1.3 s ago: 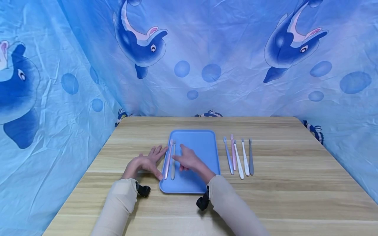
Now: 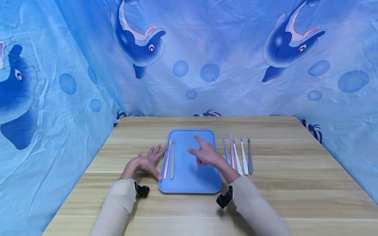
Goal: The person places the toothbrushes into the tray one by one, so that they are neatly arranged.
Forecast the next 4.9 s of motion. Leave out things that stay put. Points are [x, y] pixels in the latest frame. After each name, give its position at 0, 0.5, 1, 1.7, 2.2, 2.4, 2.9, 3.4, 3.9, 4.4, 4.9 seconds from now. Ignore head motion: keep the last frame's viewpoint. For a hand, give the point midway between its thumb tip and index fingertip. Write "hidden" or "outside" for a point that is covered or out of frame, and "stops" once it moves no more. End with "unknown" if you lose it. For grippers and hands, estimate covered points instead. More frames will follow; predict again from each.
right hand: [188, 142] [194, 140] [201, 139] [211, 139] [215, 140] [217, 140] [223, 140] [228, 140] [233, 141] [238, 142] [244, 143]

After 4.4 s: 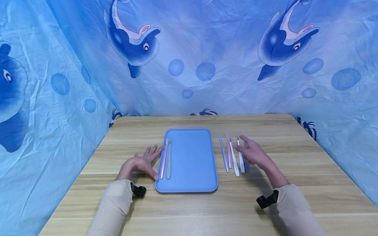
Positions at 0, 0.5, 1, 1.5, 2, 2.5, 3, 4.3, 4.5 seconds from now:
dark gray toothbrush: [247, 166] [247, 166] [247, 166] [247, 166] [247, 166] [247, 166] [248, 157] [252, 158] [252, 158]
right hand: [234, 141] [240, 141] [244, 142] [247, 145] [247, 149] [246, 153] [244, 154] [244, 158] [244, 158]

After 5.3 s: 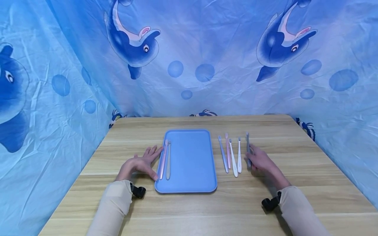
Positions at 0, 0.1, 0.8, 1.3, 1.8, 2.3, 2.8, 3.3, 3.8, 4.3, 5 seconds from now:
dark gray toothbrush: [249, 151] [248, 150] [239, 145] [233, 145] [223, 143] [213, 142] [207, 143] [200, 147] [194, 149] [188, 152] [182, 157]
right hand: [243, 151] [243, 148] [236, 143] [229, 142] [220, 141] [208, 141] [204, 142] [196, 145] [189, 148] [185, 151] [177, 155]

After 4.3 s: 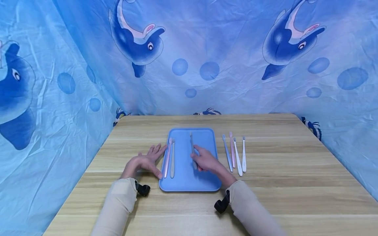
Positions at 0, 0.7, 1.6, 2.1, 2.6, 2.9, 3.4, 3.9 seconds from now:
dark gray toothbrush: [193, 151] [186, 156] [180, 159] stops
right hand: [189, 150] [181, 154] [175, 156] [173, 156] [172, 156] [172, 156] [175, 155] [180, 151]

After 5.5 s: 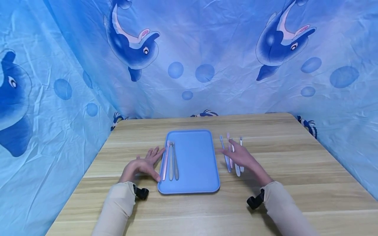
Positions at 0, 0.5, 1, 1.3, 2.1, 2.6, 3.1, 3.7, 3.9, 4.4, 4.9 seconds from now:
white toothbrush: [241, 143] [241, 143] [241, 143] [241, 143] [238, 147] [244, 151] [239, 161] [236, 162] [234, 159] [232, 145] [219, 142]
right hand: [223, 144] [236, 144] [239, 147] [241, 149] [242, 153] [242, 155] [241, 156] [241, 153] [241, 151] [236, 146] [228, 144]

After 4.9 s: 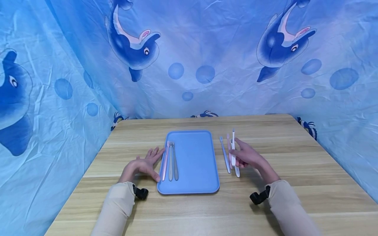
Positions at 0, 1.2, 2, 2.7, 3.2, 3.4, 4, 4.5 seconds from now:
white toothbrush: [233, 148] [217, 151] [206, 154] [196, 156] [192, 158] [190, 159] [184, 162] [182, 162]
right hand: [229, 145] [213, 148] [202, 150] [191, 153] [187, 155] [185, 156] [179, 159] [176, 159]

